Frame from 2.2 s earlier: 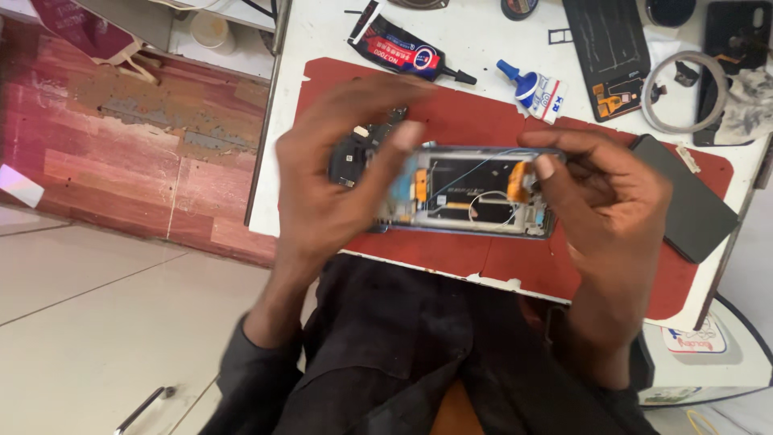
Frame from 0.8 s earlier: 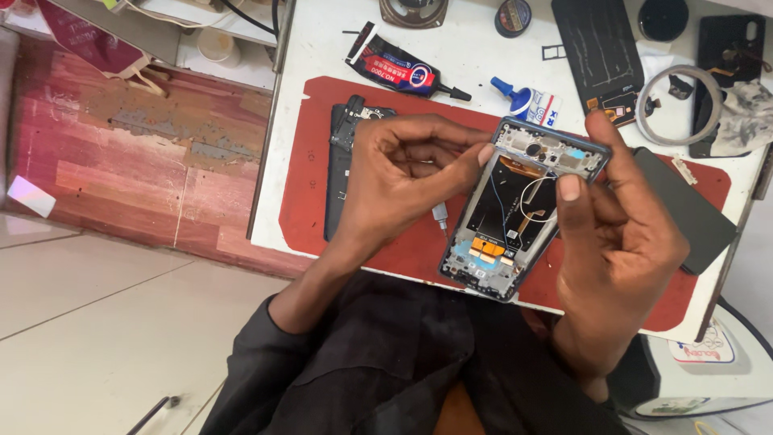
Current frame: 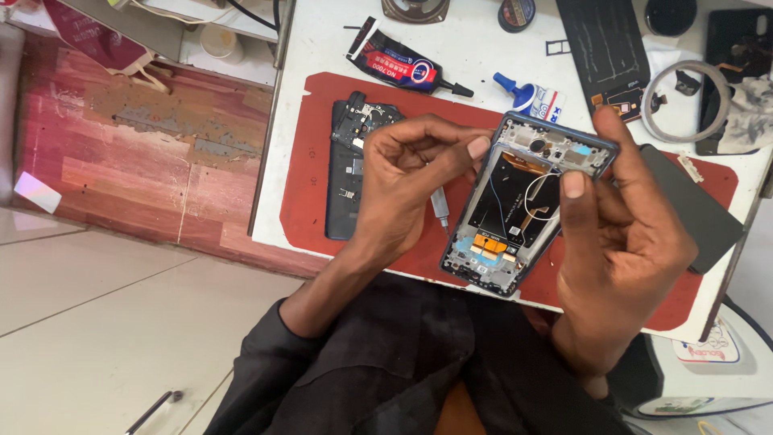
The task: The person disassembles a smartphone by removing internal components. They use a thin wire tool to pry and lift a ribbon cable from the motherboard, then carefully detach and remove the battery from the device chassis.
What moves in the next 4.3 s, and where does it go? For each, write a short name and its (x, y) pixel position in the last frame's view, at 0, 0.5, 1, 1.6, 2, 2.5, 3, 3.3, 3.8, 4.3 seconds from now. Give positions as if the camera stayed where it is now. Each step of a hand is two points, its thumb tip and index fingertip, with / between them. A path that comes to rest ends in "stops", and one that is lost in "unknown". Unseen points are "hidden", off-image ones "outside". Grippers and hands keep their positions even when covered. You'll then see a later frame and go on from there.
open smartphone chassis: (522, 208) (516, 207) (519, 201) (512, 193) (494, 197) (488, 200) (491, 213) (487, 214) (481, 213) (473, 204)
black ribbon cable with orange ends: (510, 202) (504, 202) (509, 194) (504, 194) (493, 193) (489, 195) (487, 206) (484, 207) (479, 211) (464, 199)
thin white antenna wire: (543, 196) (536, 195) (546, 182) (530, 173) (512, 169) (506, 175) (516, 186) (513, 190) (507, 197) (492, 186)
left hand: (474, 151)/(476, 148) (474, 152)/(468, 146) (495, 152)/(492, 99) (486, 172)/(483, 117) (482, 177)/(475, 122) (476, 181)/(472, 123) (470, 180)/(472, 132) (467, 180)/(468, 134) (473, 176)/(472, 138) (442, 160)/(447, 138)
right hand: (572, 170)/(614, 121) (563, 173)/(604, 121) (589, 172)/(634, 116) (551, 160)/(565, 149) (530, 157)/(542, 144) (518, 165)/(532, 150) (536, 165)/(550, 150) (538, 168)/(552, 163) (522, 170)/(545, 165) (555, 181)/(563, 176)

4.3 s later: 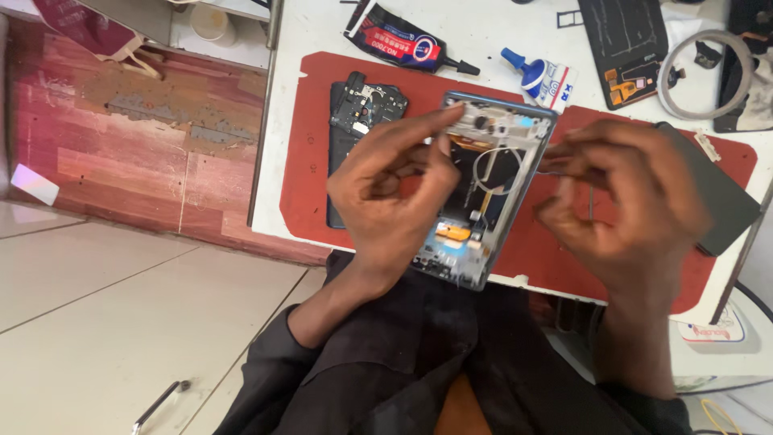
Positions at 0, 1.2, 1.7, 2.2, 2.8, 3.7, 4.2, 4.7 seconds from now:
open smartphone chassis: (477, 191) (499, 204) (492, 202) (485, 210) (479, 215) (467, 248) (462, 243) (461, 240)
black ribbon cable with orange ends: (467, 185) (493, 200) (489, 199) (486, 207) (481, 210) (473, 239) (473, 235) (466, 236)
thin white antenna wire: (498, 170) (522, 183) (512, 186) (506, 193) (500, 199) (496, 227) (496, 223) (486, 224)
left hand: (443, 143)/(448, 119) (479, 169)/(486, 142) (473, 167)/(476, 128) (475, 172)/(465, 119) (469, 170)/(470, 123) (465, 206)/(481, 148) (465, 201)/(475, 144) (472, 200)/(474, 150)
right hand: (566, 164)/(574, 158) (541, 180)/(556, 171) (524, 187)/(542, 173) (524, 191)/(542, 177) (512, 184)/(531, 163) (494, 200)/(496, 176) (506, 190)/(492, 172) (487, 209)/(497, 176)

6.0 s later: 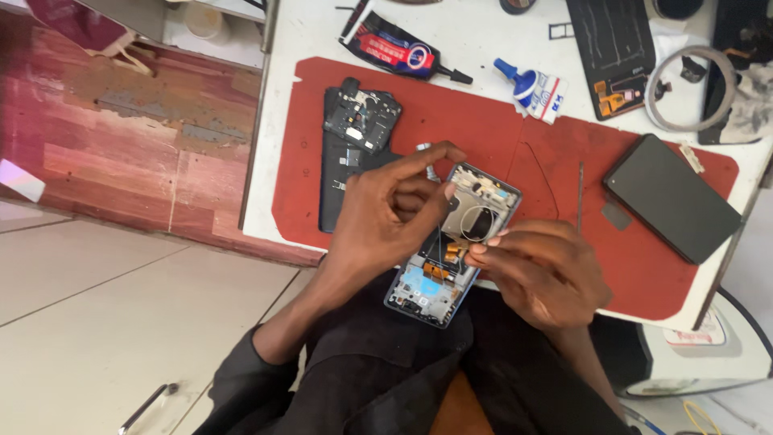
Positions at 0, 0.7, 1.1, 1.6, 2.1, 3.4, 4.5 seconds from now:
black ribbon cable with orange ends: (446, 256) (545, 181) (494, 147) stops
left hand: (449, 191)/(459, 152) (440, 196)/(450, 148) (440, 203)/(451, 147) (442, 206)/(452, 146) (441, 204)/(448, 143) (444, 204)/(449, 146) (467, 212)/(475, 160)
right hand: (466, 260)/(484, 253) (580, 177)/(588, 157) (518, 225)/(511, 201) (486, 218)/(497, 207) (494, 214)/(508, 203) (498, 222)/(520, 203) (476, 200)/(469, 172)

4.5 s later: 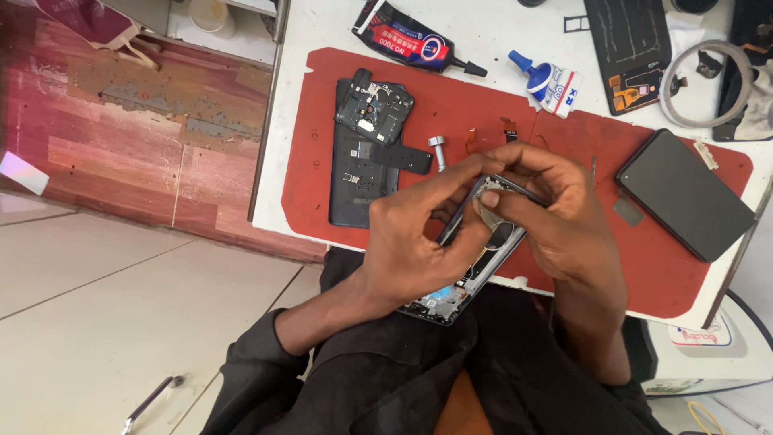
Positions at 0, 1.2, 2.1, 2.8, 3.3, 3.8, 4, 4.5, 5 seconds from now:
open smartphone chassis: (467, 250) (468, 253) (465, 244) (461, 246) (455, 243) stops
thin white antenna wire: (494, 233) (491, 244) (492, 224) (482, 227) (621, 242) (547, 166) stops
left hand: (480, 208)/(490, 156) (480, 208)/(481, 159) (473, 201)/(480, 150) (472, 199)/(478, 152) (461, 193)/(465, 149) stops
right hand: (488, 197)/(481, 168) (481, 202)/(475, 174) (503, 222)/(514, 161) (494, 216)/(505, 205) (642, 228)/(655, 219) (572, 202)/(573, 183) (494, 228)/(502, 211) (479, 219)/(493, 207) (475, 212)/(492, 202)

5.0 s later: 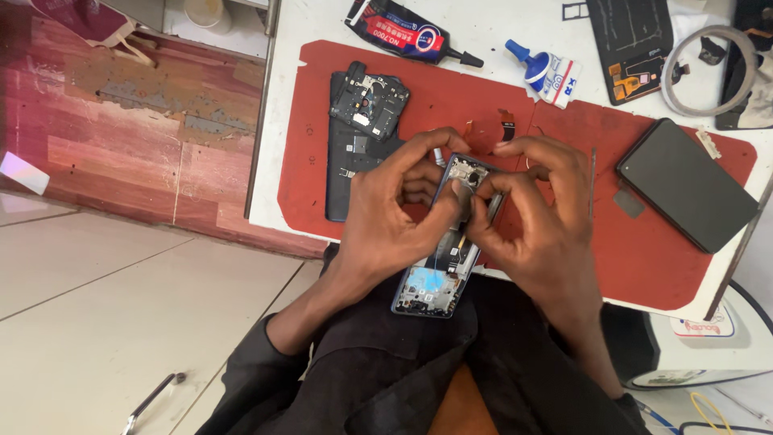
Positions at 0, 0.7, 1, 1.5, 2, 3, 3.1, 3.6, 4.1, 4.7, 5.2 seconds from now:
open smartphone chassis: (452, 236) (448, 224) (462, 212) (458, 203) (461, 197) (466, 184) stops
left hand: (459, 189)/(459, 138) (442, 173)/(449, 119) (461, 157)/(470, 95) (465, 151)/(482, 99) (467, 147)/(480, 97) (466, 141)/(479, 95) (470, 141)/(482, 95) (472, 145)/(482, 103) (464, 148)/(472, 103) (473, 147)/(477, 94) (473, 149)/(478, 96)
right hand: (472, 203)/(488, 193) (482, 177)/(497, 170) (511, 154)/(514, 139) (508, 153)/(515, 138) (507, 158)/(504, 146) (507, 161)/(498, 145) (507, 162)/(499, 144) (506, 163)/(497, 148) (493, 166)/(493, 151) (500, 159)/(502, 148) (501, 160)/(499, 148)

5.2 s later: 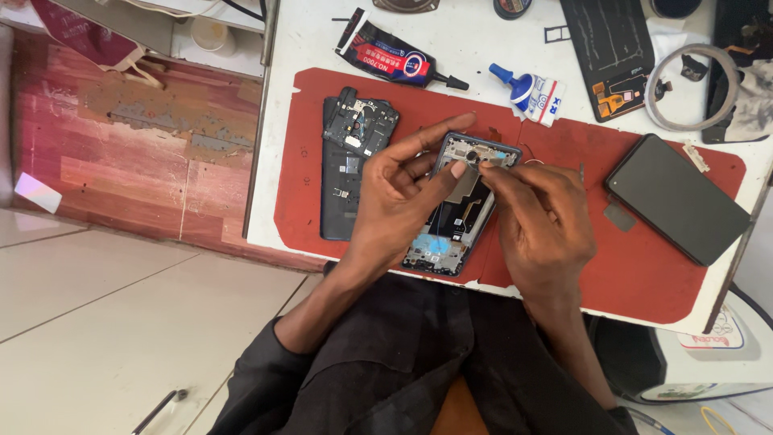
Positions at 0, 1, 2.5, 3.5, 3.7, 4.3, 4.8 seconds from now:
open smartphone chassis: (458, 204) (452, 207) (450, 212) (451, 217) (449, 218) (444, 228) (442, 233)
black ribbon cable with orange ends: (494, 137) (494, 137) (494, 137) (458, 129) (460, 108) (489, 110) (489, 110)
left hand: (464, 169)/(467, 119) (452, 166)/(454, 123) (452, 168)/(451, 127) (468, 174)/(457, 136) (474, 177)/(470, 141) (468, 189)/(472, 164) (449, 191)/(458, 170)
right hand: (492, 178)/(489, 168) (472, 179)/(479, 166) (490, 172)/(493, 159) (493, 172)/(498, 145) (494, 173)/(494, 146) (483, 203)/(487, 159) (478, 206)/(479, 164)

